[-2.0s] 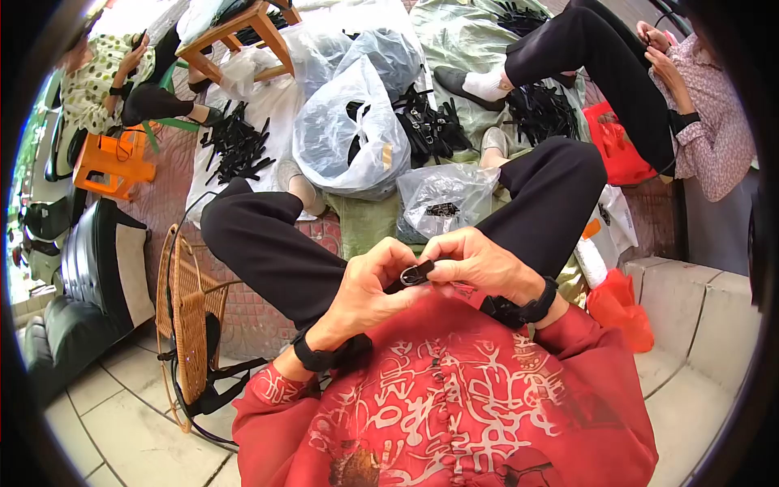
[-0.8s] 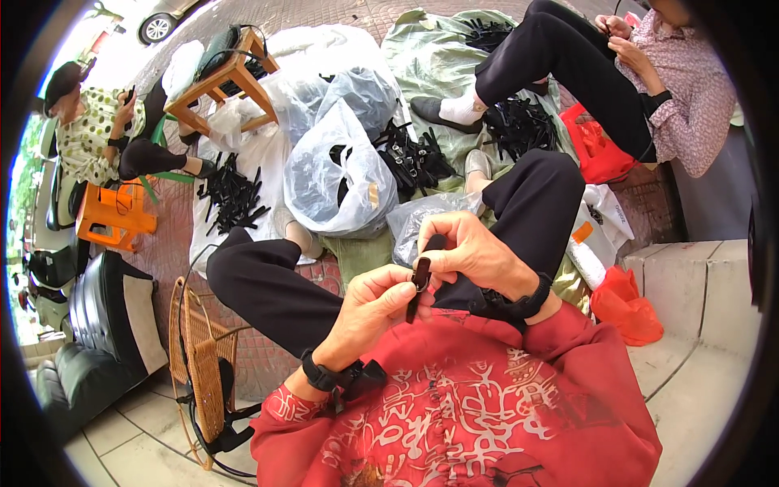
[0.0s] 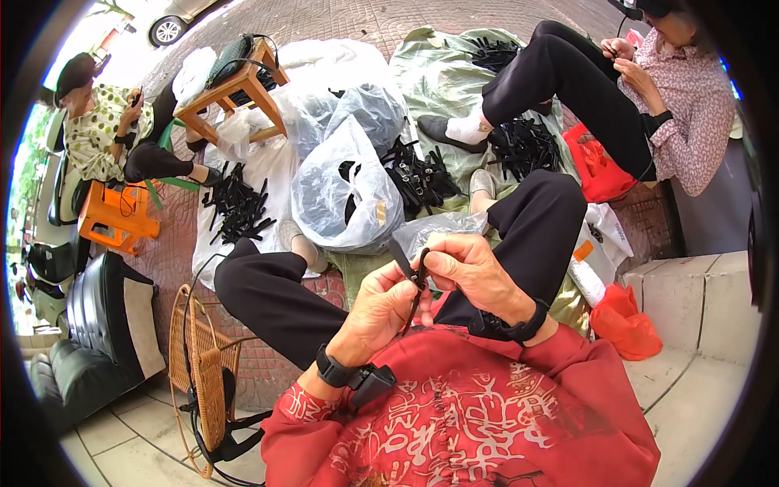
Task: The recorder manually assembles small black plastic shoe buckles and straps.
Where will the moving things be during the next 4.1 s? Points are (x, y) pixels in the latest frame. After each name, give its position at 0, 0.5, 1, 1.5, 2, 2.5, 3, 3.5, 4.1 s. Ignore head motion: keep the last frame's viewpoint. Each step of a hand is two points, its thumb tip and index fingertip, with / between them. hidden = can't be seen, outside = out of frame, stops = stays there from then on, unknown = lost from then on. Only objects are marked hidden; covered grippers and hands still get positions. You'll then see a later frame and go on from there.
black strap with metal buckle: (417, 280) (419, 271) (419, 259) (411, 251) (413, 263) (412, 260) (417, 261) (416, 261) (410, 263)
left hand: (409, 284)/(424, 271) (415, 276)/(402, 249) (420, 270)/(417, 254) (413, 266)/(410, 253) (409, 272)/(410, 262) (407, 267)/(403, 263) (413, 274)/(409, 269) (412, 271)/(409, 271) (401, 264)/(401, 271)
right hand: (430, 256)/(417, 266) (426, 250)/(421, 243) (430, 242)/(431, 226) (424, 251)/(418, 223) (424, 263)/(423, 239) (421, 261)/(411, 233) (429, 263)/(421, 242) (427, 266)/(418, 241) (424, 263)/(420, 254)

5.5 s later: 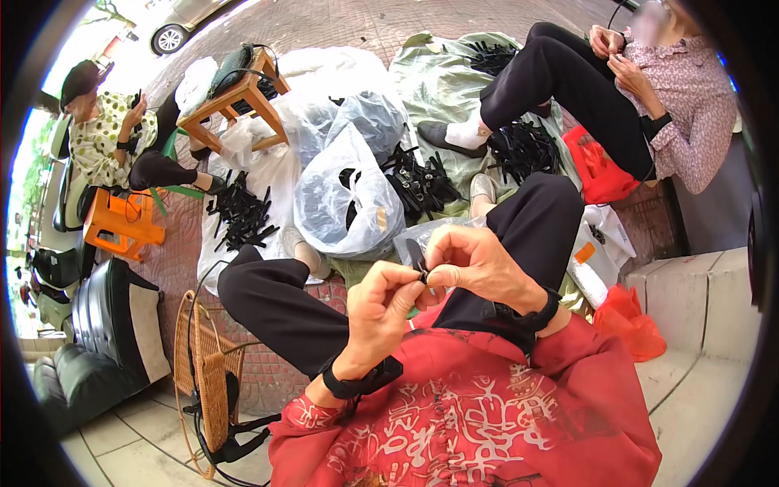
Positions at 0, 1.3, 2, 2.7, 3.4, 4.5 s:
black strap with metal buckle: (424, 275) (422, 283) (427, 266) (425, 254) hidden hidden
left hand: (419, 283)/(417, 279) (413, 300)/(411, 273) (421, 277)/(423, 287) (423, 250)/(427, 256) (396, 192)/(396, 200) (357, 238)/(353, 232)
right hand: (430, 277)/(426, 271) (433, 267)/(435, 253) (425, 255)/(432, 266) (423, 236)/(438, 248) (448, 260)/(445, 261) (438, 296)/(437, 273)

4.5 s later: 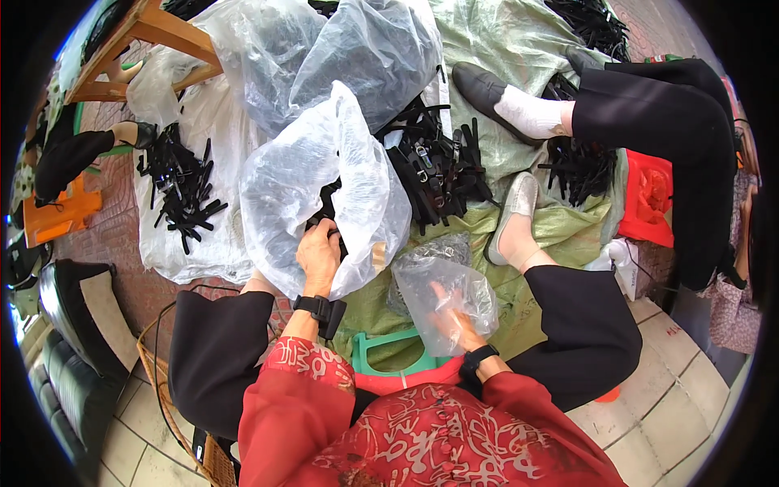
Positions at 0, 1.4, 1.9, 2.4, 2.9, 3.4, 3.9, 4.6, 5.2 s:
short black strap: hidden (372, 395) (386, 403) (398, 412) (403, 414) (412, 416) (410, 422) (420, 429) (420, 430)
small metal buckle: hidden (439, 351) (425, 396) (434, 401) (430, 400) (423, 408) (418, 417) (417, 430) (417, 430)
left hand: (338, 234)/(331, 225) (360, 388)/(371, 369) (387, 413)/(374, 381) (398, 419)/(401, 406) (399, 420)/(403, 409) (403, 422)/(409, 410) (401, 430)/(410, 420) (410, 435)/(417, 426) (414, 427)/(415, 421)
right hand: (431, 316)/(435, 286) (444, 357)/(437, 345) (435, 400)/(427, 384) (442, 407)/(436, 390) (442, 400)/(435, 391) (434, 407)/(423, 399) (429, 422)/(415, 406) (426, 439)/(420, 426) (427, 442)/(419, 431)

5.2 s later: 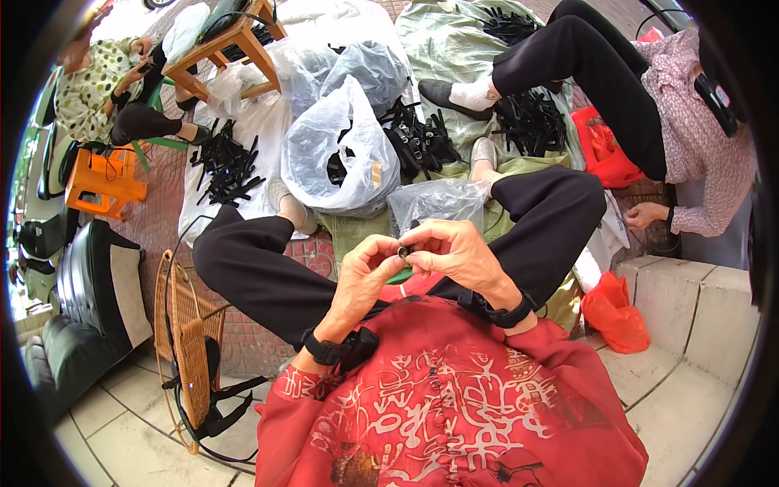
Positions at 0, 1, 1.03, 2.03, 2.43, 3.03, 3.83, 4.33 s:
short black strap: (405, 251) (409, 236) (410, 236) (418, 276) (421, 275) (421, 288) (414, 292) (421, 295)
small metal buckle: (403, 252) hidden hidden (408, 284) (409, 288) (411, 295) (405, 299) (405, 299)
left hand: (401, 258)/(402, 250) (392, 249)/(394, 261) (394, 251)/(396, 262) (398, 284)/(404, 280) (408, 277)/(413, 279) (399, 304)/(405, 294) (393, 313)/(399, 301) (400, 304)/(405, 296)
right hand: (413, 257)/(403, 242) (413, 258)/(404, 246) (413, 259)/(405, 247) (418, 291)/(410, 274) (419, 289)/(414, 271) (420, 299)/(413, 280) (417, 294)/(410, 284) (414, 291)/(405, 284)

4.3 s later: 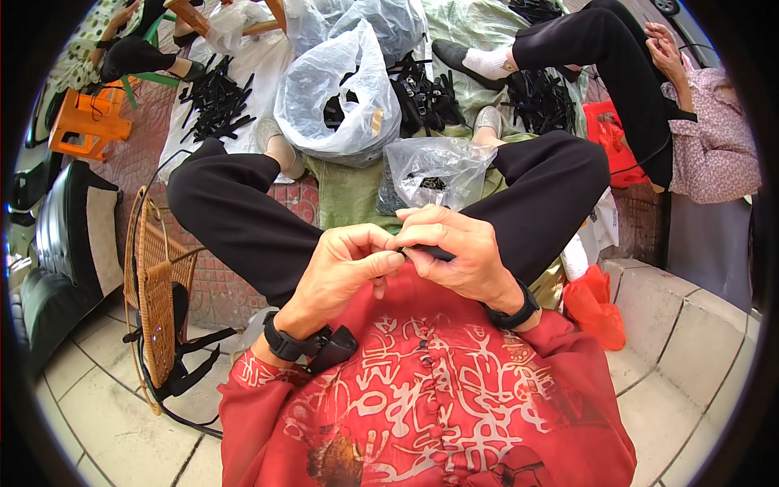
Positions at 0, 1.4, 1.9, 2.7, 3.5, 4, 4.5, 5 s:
short black strap: (420, 251) (404, 255) (403, 258) (410, 257) (410, 246) (405, 247) (402, 248) (404, 239)
left hand: (395, 258)/(401, 250) (392, 255)/(396, 242) (389, 261)/(393, 248) (390, 254)/(393, 249) (402, 244)/(406, 242) (399, 245)/(402, 240) (398, 247)/(401, 244) (397, 238)/(404, 234)
right hand: (411, 246)/(404, 236) (416, 257)/(408, 244) (413, 264)/(408, 246) (412, 264)/(406, 245) (418, 253)/(411, 240) (417, 241)/(412, 243) (413, 248)/(411, 248) (414, 237)/(414, 236)

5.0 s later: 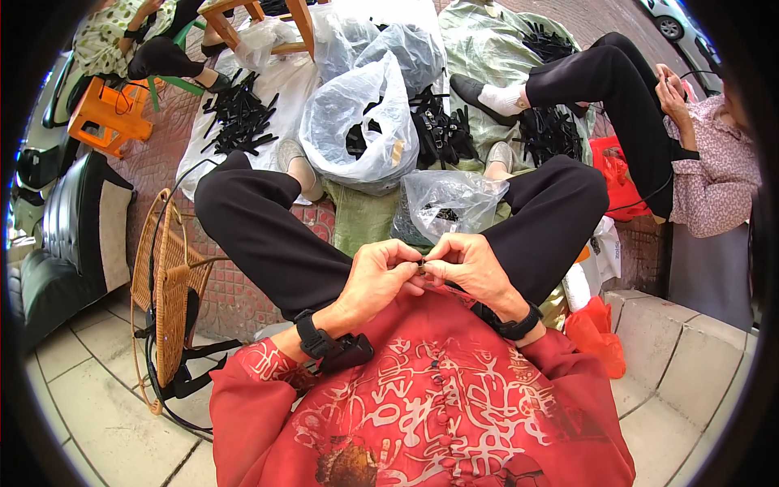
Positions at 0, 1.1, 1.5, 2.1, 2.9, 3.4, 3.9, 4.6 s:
short black strap: (421, 264) (423, 255) (421, 267) (417, 265) (419, 268) (417, 269) (417, 268) (436, 239)
left hand: (415, 263)/(421, 260) (415, 254)/(423, 249) (410, 265)/(422, 258) (415, 269)/(422, 258) (414, 271)/(416, 263) (414, 271)/(413, 267) (413, 270)/(413, 266) (415, 240)/(428, 229)
right hand: (430, 263)/(430, 262) (433, 252)/(431, 251) (438, 260)/(435, 257) (437, 259)/(435, 258) (434, 263)/(433, 262) (431, 265)/(431, 265) (429, 268)/(431, 269) (445, 242)/(441, 236)

